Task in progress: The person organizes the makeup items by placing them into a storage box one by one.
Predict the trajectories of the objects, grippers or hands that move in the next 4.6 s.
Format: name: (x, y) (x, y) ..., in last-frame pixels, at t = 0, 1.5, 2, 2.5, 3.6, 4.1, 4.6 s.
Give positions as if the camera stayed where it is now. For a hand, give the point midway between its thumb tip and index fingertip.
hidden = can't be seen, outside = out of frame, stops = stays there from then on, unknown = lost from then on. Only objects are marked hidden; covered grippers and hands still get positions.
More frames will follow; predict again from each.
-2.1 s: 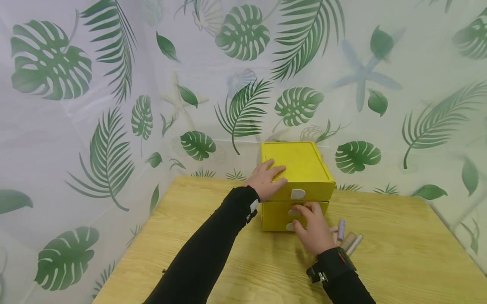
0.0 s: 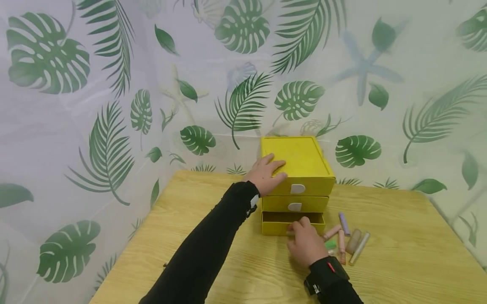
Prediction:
yellow drawer with white handle: (293, 224) (294, 235) stops
shiny gold lipstick: (332, 253) (332, 253) (330, 263) (328, 272) (325, 265) (314, 246) (306, 237)
right hand: (294, 227) (294, 248) (304, 252) (328, 262) (321, 256) (311, 239) (305, 231)

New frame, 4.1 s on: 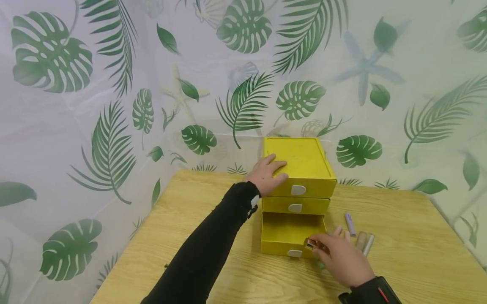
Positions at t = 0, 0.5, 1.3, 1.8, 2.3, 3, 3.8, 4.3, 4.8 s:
shiny gold lipstick: (315, 245) (308, 237) (304, 244) hidden hidden hidden hidden hidden hidden
slim silver and gold tube: (368, 247) (368, 247) (368, 247) (368, 247) (367, 251) (364, 256) (369, 265) (367, 270) (343, 244)
right hand: (312, 238) (306, 230) (307, 237) (312, 235) (342, 236) (366, 242) (365, 254) (367, 261) (340, 238)

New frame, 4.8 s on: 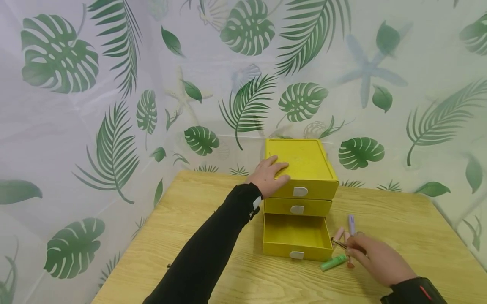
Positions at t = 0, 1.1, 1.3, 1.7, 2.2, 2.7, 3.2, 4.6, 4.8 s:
slim silver and gold tube: (345, 246) (296, 238) (297, 239) (300, 243) hidden hidden hidden hidden hidden
brown lipstick tube: (362, 243) (362, 243) (362, 243) (362, 243) (362, 243) (360, 245) (359, 246) (367, 256) (368, 256)
right hand: (342, 240) (300, 232) unknown

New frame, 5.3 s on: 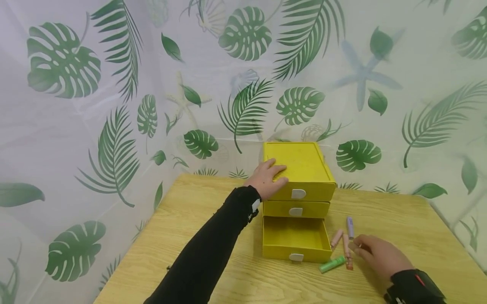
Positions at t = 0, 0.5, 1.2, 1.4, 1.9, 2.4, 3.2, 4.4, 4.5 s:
brown lipstick tube: (355, 245) (333, 230) (303, 233) (301, 242) (301, 243) (301, 232) (306, 245) stops
lavender lipstick tube: (350, 227) (350, 227) (350, 227) (350, 227) (350, 227) (350, 227) (351, 228) (358, 241) (358, 241)
right hand: (350, 240) (329, 223) (302, 229) (299, 234) (300, 235) (307, 228) (348, 223) (354, 234) (354, 235)

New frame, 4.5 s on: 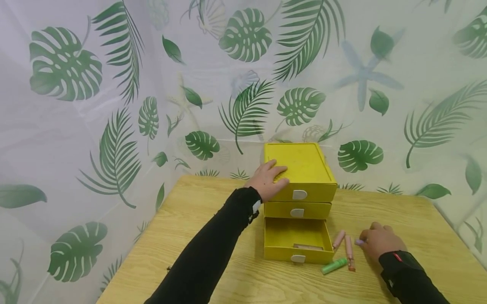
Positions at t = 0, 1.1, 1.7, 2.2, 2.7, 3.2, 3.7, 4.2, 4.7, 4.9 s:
lavender lipstick tube: (361, 242) (319, 230) (307, 244) (306, 247) (310, 251) stops
pink lip gloss tube: (350, 253) (350, 253) (350, 253) (350, 253) (350, 253) (350, 253) (372, 268) (371, 274) stops
right hand: (356, 236) (318, 226) (307, 236) (306, 238) (318, 231) (356, 230) (348, 244) (352, 253) (364, 259) (364, 258)

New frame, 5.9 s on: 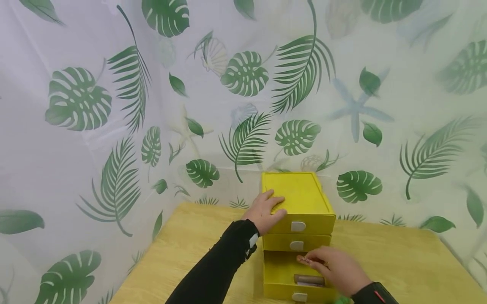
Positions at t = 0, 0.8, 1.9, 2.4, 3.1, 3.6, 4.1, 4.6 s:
pink lip gloss tube: (307, 262) (302, 275) (302, 279) (308, 279) stops
pink lip gloss tube: (343, 273) (343, 273) (343, 273) (343, 273) (340, 280) (343, 287) (338, 278) (333, 267)
right hand: (308, 254) (303, 267) (305, 258) (340, 250) (336, 271) (343, 275) unknown

